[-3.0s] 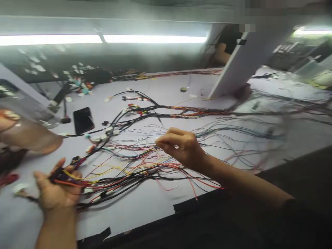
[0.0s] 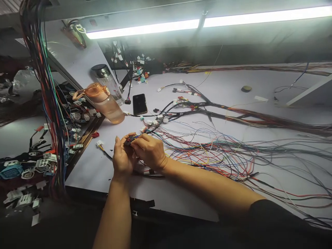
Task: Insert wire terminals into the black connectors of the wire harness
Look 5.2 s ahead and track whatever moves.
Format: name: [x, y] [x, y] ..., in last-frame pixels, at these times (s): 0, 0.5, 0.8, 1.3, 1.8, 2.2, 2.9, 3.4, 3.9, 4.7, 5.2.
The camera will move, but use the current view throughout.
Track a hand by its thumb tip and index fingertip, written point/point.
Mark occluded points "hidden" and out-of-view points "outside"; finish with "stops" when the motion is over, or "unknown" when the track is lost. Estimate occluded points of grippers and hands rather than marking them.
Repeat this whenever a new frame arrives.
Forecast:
black connector with colored wires: [129, 142] [131, 138] [133, 138] [133, 138] [135, 139] [135, 139] [135, 139] [136, 139] [139, 140] [132, 139] [124, 138]
thin wire with metal terminal: [132, 143] [135, 141] [135, 140] [137, 140] [138, 140] [138, 140] [137, 140] [138, 141] [142, 143] [140, 145] hidden
left hand: [117, 136]/[133, 135] [124, 137]/[134, 133] [126, 138]/[135, 133] [128, 138]/[135, 133] [129, 140]/[137, 134] [130, 140]/[137, 134] [131, 140]/[138, 135] [131, 140]/[138, 134] [132, 140]/[140, 134] [124, 141]/[132, 132] [110, 136]/[127, 131]
right hand: [133, 143]/[134, 145] [136, 141]/[136, 142] [135, 140]/[136, 144] [138, 141]/[139, 144] [139, 142]/[140, 144] [138, 142]/[140, 145] [138, 143]/[139, 144] [139, 143]/[139, 144] [145, 144]/[145, 146] [139, 157]/[144, 145] [154, 162]/[156, 161]

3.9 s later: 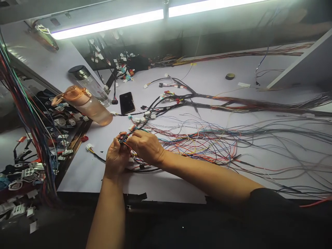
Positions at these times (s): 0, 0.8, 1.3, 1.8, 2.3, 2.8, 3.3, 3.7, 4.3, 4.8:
black connector with colored wires: [123, 139] [115, 139] [109, 139] [104, 140] [100, 142] [100, 141] [105, 140] [108, 138] [111, 137] [111, 137]
left hand: [115, 140]/[124, 133] [105, 141]/[115, 132] [94, 139]/[111, 131] [91, 142]/[105, 131] [87, 143]/[100, 134] [88, 144]/[100, 134] [92, 142]/[105, 132] [95, 139]/[109, 131] [100, 137]/[114, 130] [100, 137]/[113, 131]
right hand: [129, 142]/[130, 144] [123, 155]/[129, 143] [141, 158]/[144, 157] [163, 153]/[161, 153] [158, 134]/[154, 133] [126, 137]/[128, 134] [127, 137]/[131, 136] [127, 137]/[130, 135] stops

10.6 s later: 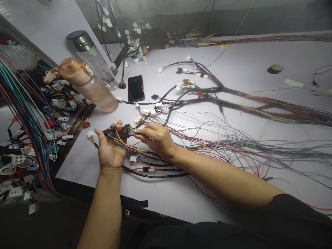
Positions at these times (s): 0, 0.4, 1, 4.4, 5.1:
black connector with colored wires: [109, 131] [109, 131] [109, 131] [107, 140] [112, 147]
left hand: [94, 132]/[112, 127] [95, 133]/[112, 126] [96, 133]/[111, 125] [109, 193]/[118, 183] [151, 195]/[157, 196]
right hand: [136, 135]/[136, 132] [136, 135]/[136, 132] [135, 135]/[136, 132] [257, 215]/[253, 209] outside/[191, 245]

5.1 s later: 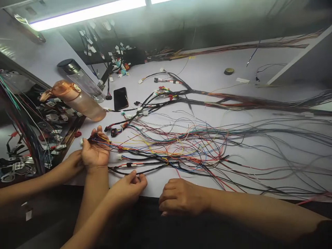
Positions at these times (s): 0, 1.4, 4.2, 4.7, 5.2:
black connector with colored wires: [93, 138] [103, 142] stops
left hand: [135, 182]/[138, 180] [181, 179]/[190, 179] [199, 197]/[191, 189] [191, 186]/[189, 193] [188, 187]/[191, 183]
right hand: [163, 221]/[163, 210] [211, 240]/[211, 239] unknown

